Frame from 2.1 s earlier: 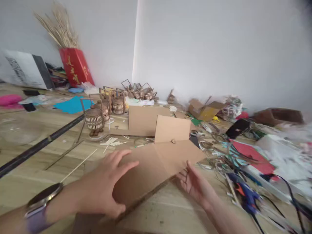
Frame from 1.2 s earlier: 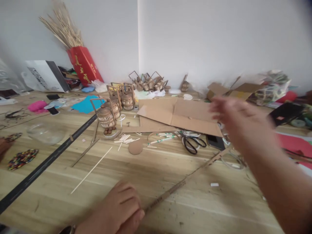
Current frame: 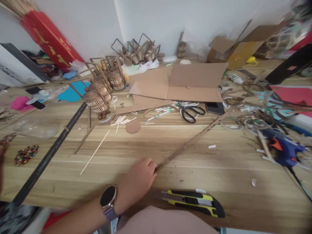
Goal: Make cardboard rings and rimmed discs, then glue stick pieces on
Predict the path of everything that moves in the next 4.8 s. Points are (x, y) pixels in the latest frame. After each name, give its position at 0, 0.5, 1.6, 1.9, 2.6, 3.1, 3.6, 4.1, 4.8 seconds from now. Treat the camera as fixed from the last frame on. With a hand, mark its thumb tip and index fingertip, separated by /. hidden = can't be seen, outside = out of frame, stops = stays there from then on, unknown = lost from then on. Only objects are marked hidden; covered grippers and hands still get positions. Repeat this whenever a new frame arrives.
long narrow cardboard strip: (190, 142) (179, 142) (192, 115) (199, 101) (172, 135) (169, 116) (160, 123) (164, 124) (171, 129)
yellow and black utility knife: (191, 201) (191, 201) (192, 200) (186, 185) (185, 149) stops
left hand: (154, 173)/(156, 172) (138, 153)/(140, 155) (166, 196)/(163, 190) (162, 170)/(157, 166) (145, 134)/(146, 124) (159, 146)/(163, 157) (162, 140)/(166, 146) (161, 150)/(165, 142) (164, 150)/(167, 145)

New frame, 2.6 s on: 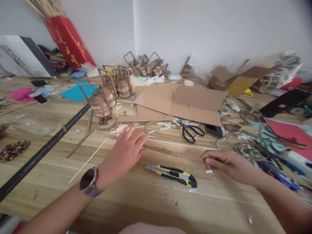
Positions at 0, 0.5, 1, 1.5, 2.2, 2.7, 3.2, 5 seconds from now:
long narrow cardboard strip: (172, 153) (172, 135) (162, 139) (165, 141) (171, 147) (173, 145) (174, 144) (165, 173)
left hand: (146, 149)/(148, 139) (159, 164)/(161, 176) (162, 158)/(164, 164) (160, 169)/(164, 159) (162, 169)/(165, 163) (162, 170)/(165, 164) (163, 169)/(165, 167) (148, 186)/(154, 181)
right hand: (203, 160)/(209, 170) (195, 114)/(190, 106) (152, 184)/(154, 177) (159, 173)/(160, 169) (160, 169)/(165, 172) (161, 170)/(165, 173) (160, 172)/(163, 174) (179, 162)/(176, 151)

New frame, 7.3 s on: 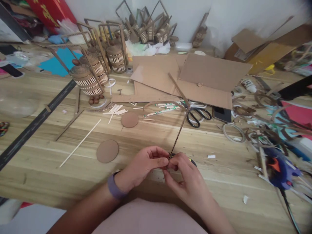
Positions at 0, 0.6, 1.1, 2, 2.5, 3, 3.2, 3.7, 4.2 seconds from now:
long narrow cardboard strip: (183, 124) (182, 124) (183, 124) (177, 119) (173, 117) (173, 118) (175, 118) (180, 119) (186, 119)
left hand: (172, 161)/(168, 157) (172, 162)/(165, 157) (172, 159)/(168, 160) (161, 166)/(163, 172) (162, 171)/(163, 178) (163, 173)/(162, 178) (164, 172)/(163, 176) (165, 161)/(169, 166) (166, 164)/(175, 167)
right hand: (169, 168)/(169, 172) (169, 167)/(167, 170) (171, 164)/(168, 165) (170, 166)/(164, 166) (171, 170)/(166, 170) (178, 169)/(175, 175) (179, 170)/(177, 174) (170, 167)/(165, 167) (172, 168)/(168, 165)

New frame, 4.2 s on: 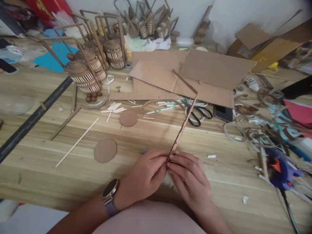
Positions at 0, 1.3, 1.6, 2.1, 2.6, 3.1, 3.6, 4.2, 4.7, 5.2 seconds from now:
long narrow cardboard strip: (187, 118) (175, 120) (170, 120) (176, 124) (174, 124) (174, 125) (172, 126) stops
left hand: (165, 164)/(174, 168) (167, 165)/(168, 174) (166, 168)/(168, 179) (170, 165)/(171, 170) (170, 167)/(171, 178) (173, 166)/(172, 173) (171, 166)/(172, 177) (171, 165)/(171, 170) (171, 169)/(173, 180) (171, 165)/(171, 173)
right hand: (171, 168)/(167, 166) (175, 166)/(171, 167) (179, 165)/(176, 166) (174, 168)/(173, 168) (179, 165)/(177, 166) (178, 168)/(176, 170) (180, 166)/(176, 165) (174, 167)/(173, 167) (185, 164)/(178, 165) (175, 167)/(172, 165)

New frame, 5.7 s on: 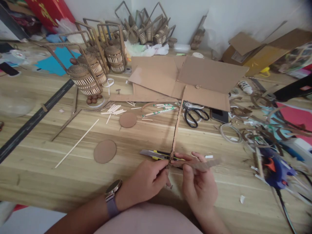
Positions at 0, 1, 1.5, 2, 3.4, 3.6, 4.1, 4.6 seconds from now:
long narrow cardboard strip: (175, 131) (174, 133) (172, 133) (174, 133) (169, 135) (172, 136) (171, 136) (174, 138)
left hand: (170, 171)/(174, 177) (171, 169)/(177, 171) (170, 165)/(173, 171) (172, 167)/(177, 166) (169, 164)/(173, 170) (169, 167)/(173, 176) (169, 163)/(171, 169) (170, 167)/(173, 173)
right hand: (184, 165)/(177, 163) (183, 166)/(179, 160) (174, 165)/(170, 163) (179, 166)/(174, 163) (173, 165)/(170, 161) (180, 164)/(176, 159) (169, 166)/(168, 163) (178, 165)/(175, 163)

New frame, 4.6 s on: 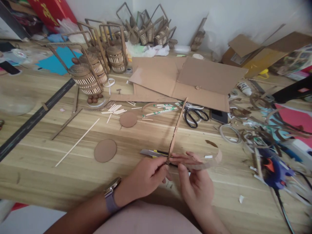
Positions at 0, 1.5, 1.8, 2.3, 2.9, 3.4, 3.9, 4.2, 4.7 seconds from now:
yellow and black utility knife: (163, 155) (163, 155) (168, 163) (188, 175) (192, 169) (192, 170) (190, 170) (189, 175) (199, 180)
left hand: (170, 166)/(173, 173) (167, 160)/(168, 168) (166, 158)/(169, 157) (164, 159)/(167, 152) (164, 159)/(168, 157) (164, 164)/(169, 169) (165, 162)/(169, 167) (162, 158)/(165, 163) (163, 162)/(167, 165)
right hand: (179, 165)/(175, 162) (172, 161)/(171, 156) (167, 162)/(165, 159) (182, 179)/(181, 161) (183, 169)/(184, 157) (182, 168)/(168, 158) (182, 172)/(170, 154) (182, 175)/(178, 166) (173, 158)/(169, 158)

